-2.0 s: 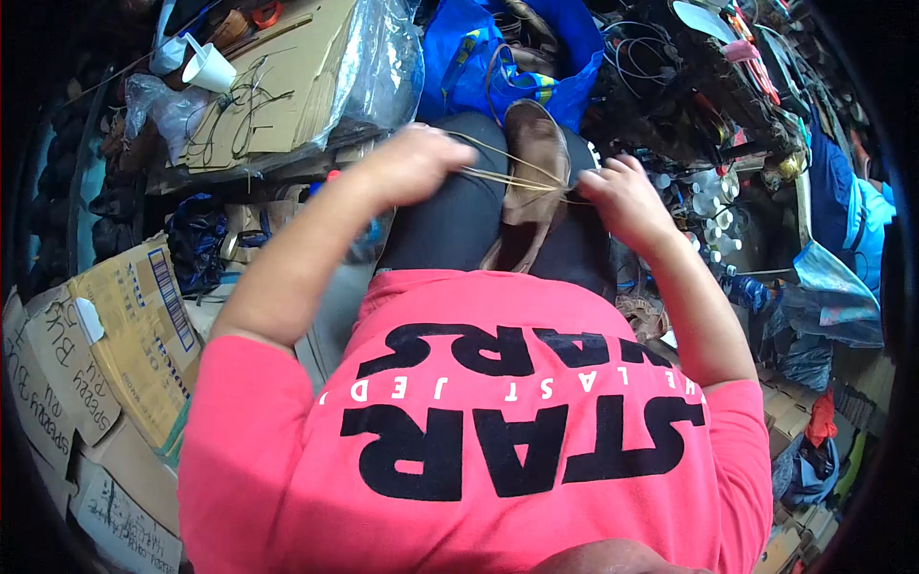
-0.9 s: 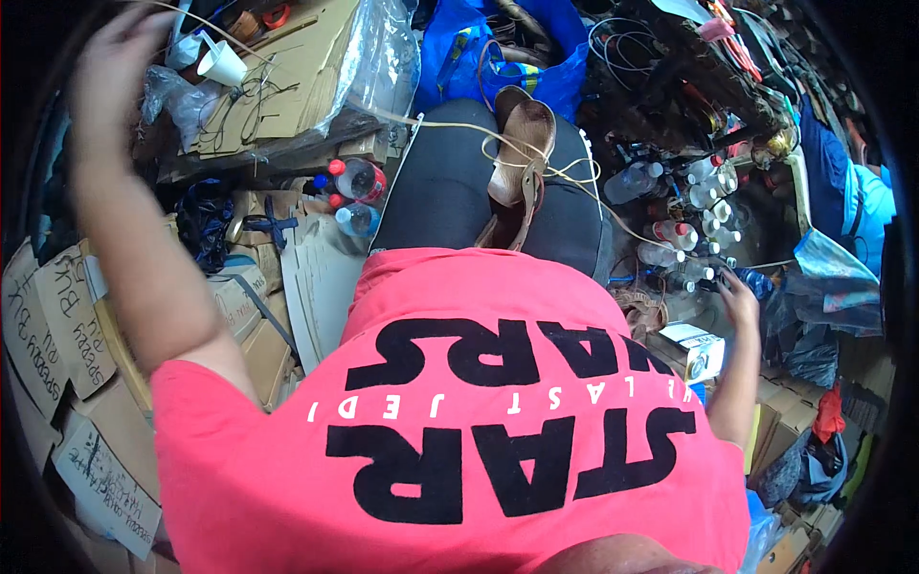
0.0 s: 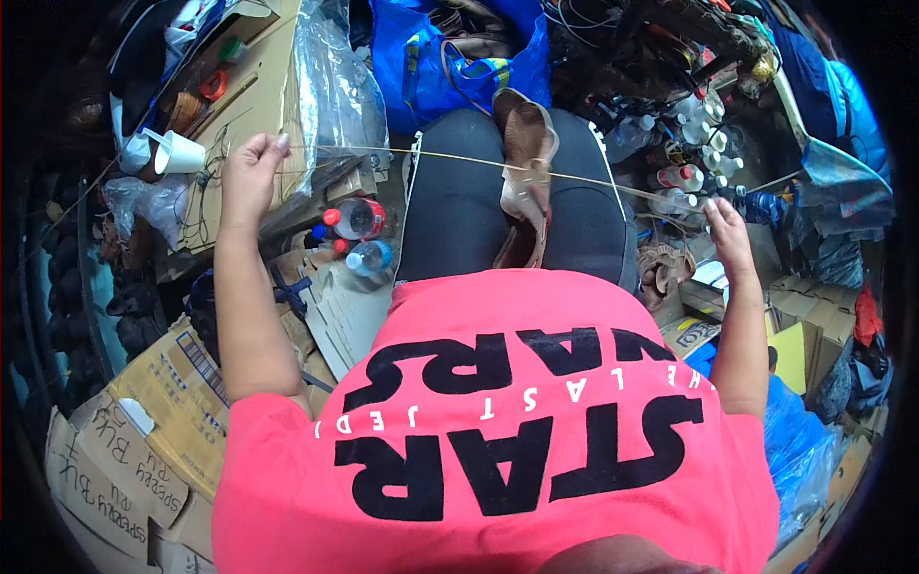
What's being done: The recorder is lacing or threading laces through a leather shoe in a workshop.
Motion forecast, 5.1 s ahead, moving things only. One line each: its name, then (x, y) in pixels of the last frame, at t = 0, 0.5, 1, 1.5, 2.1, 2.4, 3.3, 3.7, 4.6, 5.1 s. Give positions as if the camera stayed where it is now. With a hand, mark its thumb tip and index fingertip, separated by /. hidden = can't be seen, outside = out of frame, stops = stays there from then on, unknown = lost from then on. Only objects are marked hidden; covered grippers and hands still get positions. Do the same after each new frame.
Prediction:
tan stitching thread with needles: (524, 169) (553, 173) (553, 173) (552, 173) (558, 175) (557, 174) (555, 173) (550, 173) (542, 174) (552, 176)
left hand: (276, 137)/(279, 144) (537, 227)/(534, 186) (521, 163)/(522, 151) (503, 166)/(509, 154) (533, 166)/(532, 141) (522, 159)/(525, 138) (536, 168)/(529, 165) (533, 169)/(534, 166) (521, 169)/(545, 166) (527, 150)/(530, 146)
right hand: (704, 202)/(700, 207) (546, 161)/(551, 147) (576, 147)/(559, 117) (551, 147)/(552, 130) (596, 157)/(589, 146) (595, 157)/(589, 149) (577, 168)/(567, 161) (568, 180)/(559, 171) (570, 179)/(550, 175) (562, 160)/(551, 158)

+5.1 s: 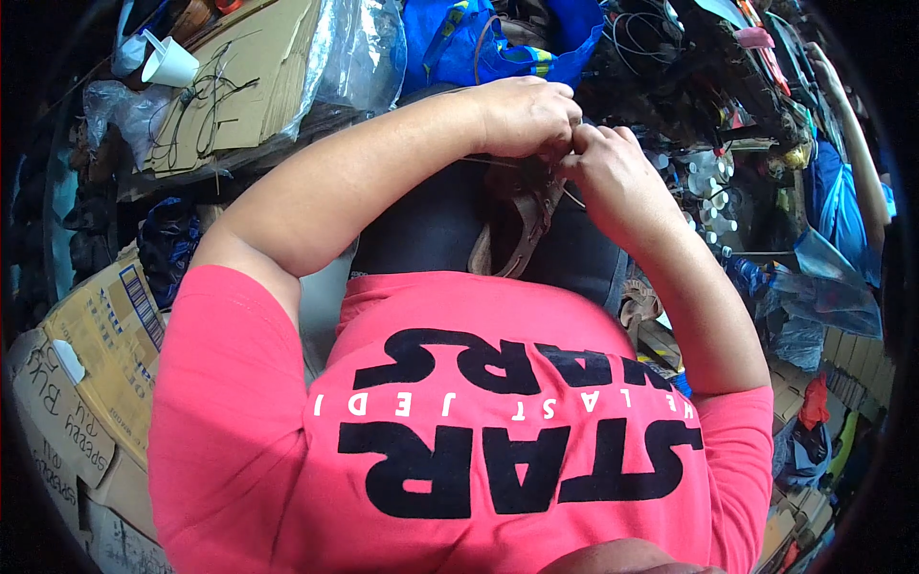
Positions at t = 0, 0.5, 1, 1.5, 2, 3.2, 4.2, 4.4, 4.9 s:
tan stitching thread with needles: (563, 188) (554, 186) (552, 174) (545, 174) (540, 174) (570, 192) (564, 184) stops
left hand: (544, 153)/(548, 150) (532, 139)/(557, 105) (408, 142)/(392, 150) (394, 64)/(386, 104) (374, 69)/(366, 111) (536, 241)/(537, 194) (569, 160)/(571, 135) (569, 172)/(575, 137) (573, 176)/(578, 136)
right hand: (580, 177)/(568, 170) (566, 170)/(562, 169) (642, 155)/(636, 161) (673, 168)/(666, 202) (682, 179)/(675, 215) (567, 175)/(582, 165) (576, 185)/(594, 172) (574, 199)/(587, 196) (586, 194)/(583, 177)

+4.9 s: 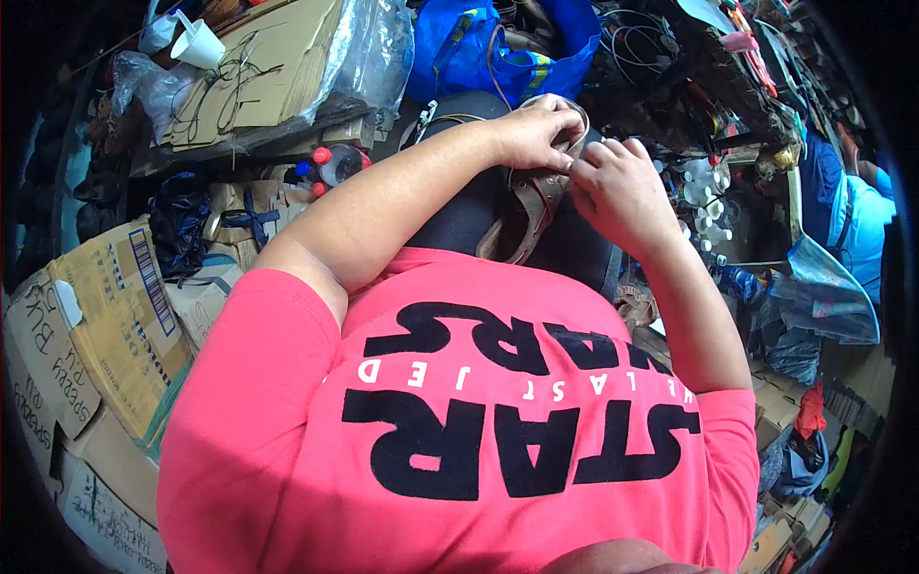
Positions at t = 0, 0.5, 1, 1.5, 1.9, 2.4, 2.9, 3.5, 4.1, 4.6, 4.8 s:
tan stitching thread with needles: (566, 172) (577, 203) (550, 172) (554, 174) (545, 171) (553, 173) (561, 171) (559, 173) (568, 175) (560, 172) (544, 166)
left hand: (570, 173)/(575, 136) (564, 169)/(569, 129) (447, 150)/(456, 139) (410, 48)/(430, 65) (407, 62)/(409, 85) (439, 106)/(454, 82) (549, 155)/(557, 150) (550, 157)/(566, 159) (556, 167)/(574, 163) (545, 162)/(567, 155) (510, 112)/(539, 113)
right hand: (580, 186)/(578, 169) (648, 238)/(646, 231) (607, 198)/(617, 202) (666, 159)/(641, 163) (653, 161)/(645, 199) (694, 258)/(687, 244) (587, 185)/(581, 172) (587, 179)/(578, 168) (587, 182)/(578, 170) (578, 185)/(572, 171) (581, 194)/(568, 177)

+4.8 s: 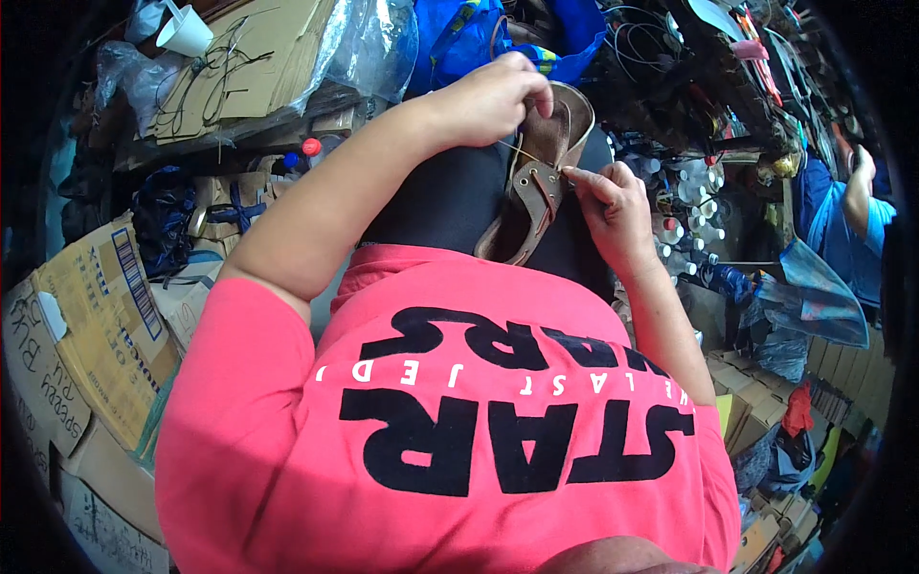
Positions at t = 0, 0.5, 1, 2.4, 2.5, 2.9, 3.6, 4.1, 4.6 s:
left hand: (513, 107)/(542, 109) (517, 151)/(529, 148) (518, 158)/(530, 155) (518, 157)/(534, 157) (515, 158)/(531, 157) (520, 162)/(535, 161) (528, 168)/(532, 156) (533, 162)/(532, 157) (533, 159)/(533, 153)
right hand: (582, 194)/(570, 176) (594, 193)/(574, 171) (594, 181)/(572, 166) (601, 188)/(571, 166) (598, 190)/(572, 166) (586, 185)/(571, 163) (569, 182)/(568, 160) (561, 172)/(566, 170) (566, 171)/(575, 172)

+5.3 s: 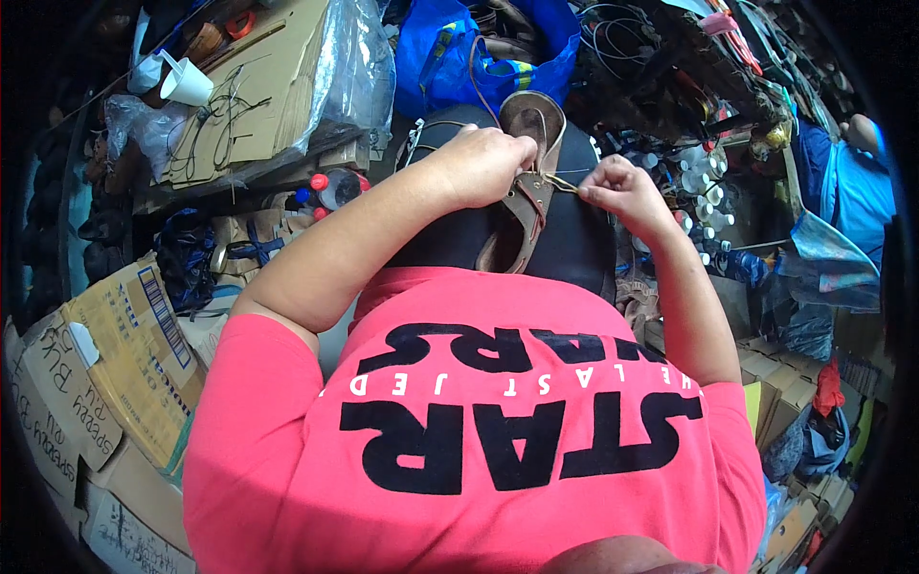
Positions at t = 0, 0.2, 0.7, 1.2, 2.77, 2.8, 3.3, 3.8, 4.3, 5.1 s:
tan stitching thread with needles: (560, 182) (570, 187) (570, 179) (569, 167) (545, 174) (547, 175) (540, 171) (564, 179) stops
left hand: (513, 169)/(514, 165) (515, 170)/(516, 167) (518, 169)/(518, 166) (510, 169)/(515, 168) (181, 79)/(182, 65) (261, 82)/(264, 57) (272, 94)/(266, 108) (524, 153)/(548, 114) (541, 172)/(538, 165) (543, 173)/(543, 165)
right hand: (582, 193)/(590, 190) (611, 184)/(611, 186) (607, 185)/(608, 188) (598, 162)/(595, 153) (723, 271)/(725, 257) (700, 254)/(704, 235) (667, 211)/(670, 218) (620, 179)/(614, 169) (579, 168)/(573, 162) (583, 180)/(573, 172)

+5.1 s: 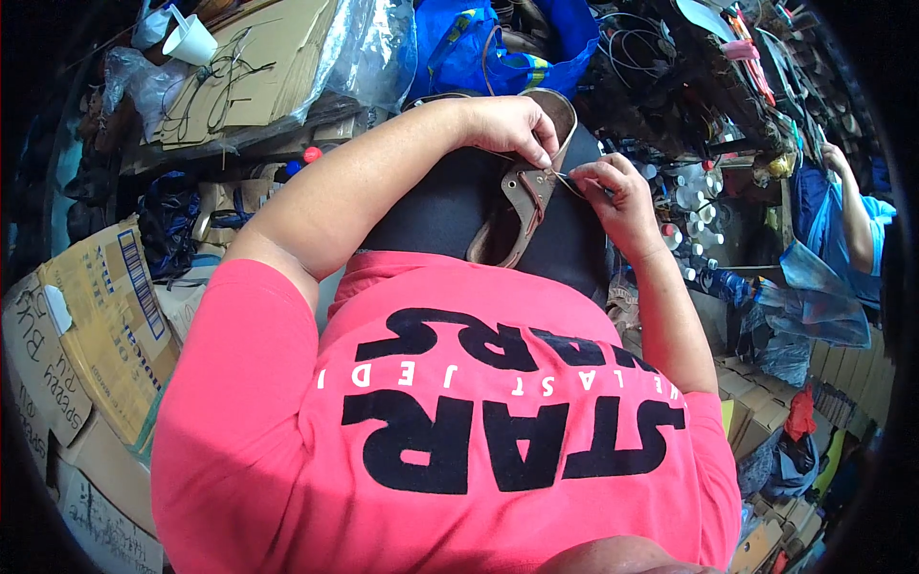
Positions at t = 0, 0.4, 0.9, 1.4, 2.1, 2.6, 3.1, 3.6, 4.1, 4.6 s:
tan stitching thread with needles: (560, 177) (555, 172) (554, 171) (556, 178) (546, 176) (528, 163) (537, 168) (548, 172) (570, 197) (570, 197)
left hand: (546, 171)/(546, 163) (546, 169)/(548, 164) (539, 170)/(551, 169) (533, 159)/(552, 160) (485, 166)/(502, 138) (420, 45)/(455, 68) (430, 53)/(430, 89) (350, 115)/(347, 105) (524, 246)/(533, 174) (528, 241)/(530, 184)
right hand: (585, 183)/(577, 174) (570, 180)/(567, 173) (578, 188)/(569, 178) (581, 177)/(567, 173) (569, 191)/(570, 182) (563, 181)/(566, 162) (664, 147)/(655, 180) (663, 215)/(663, 200) (573, 147)/(584, 117) (565, 158)/(575, 165)

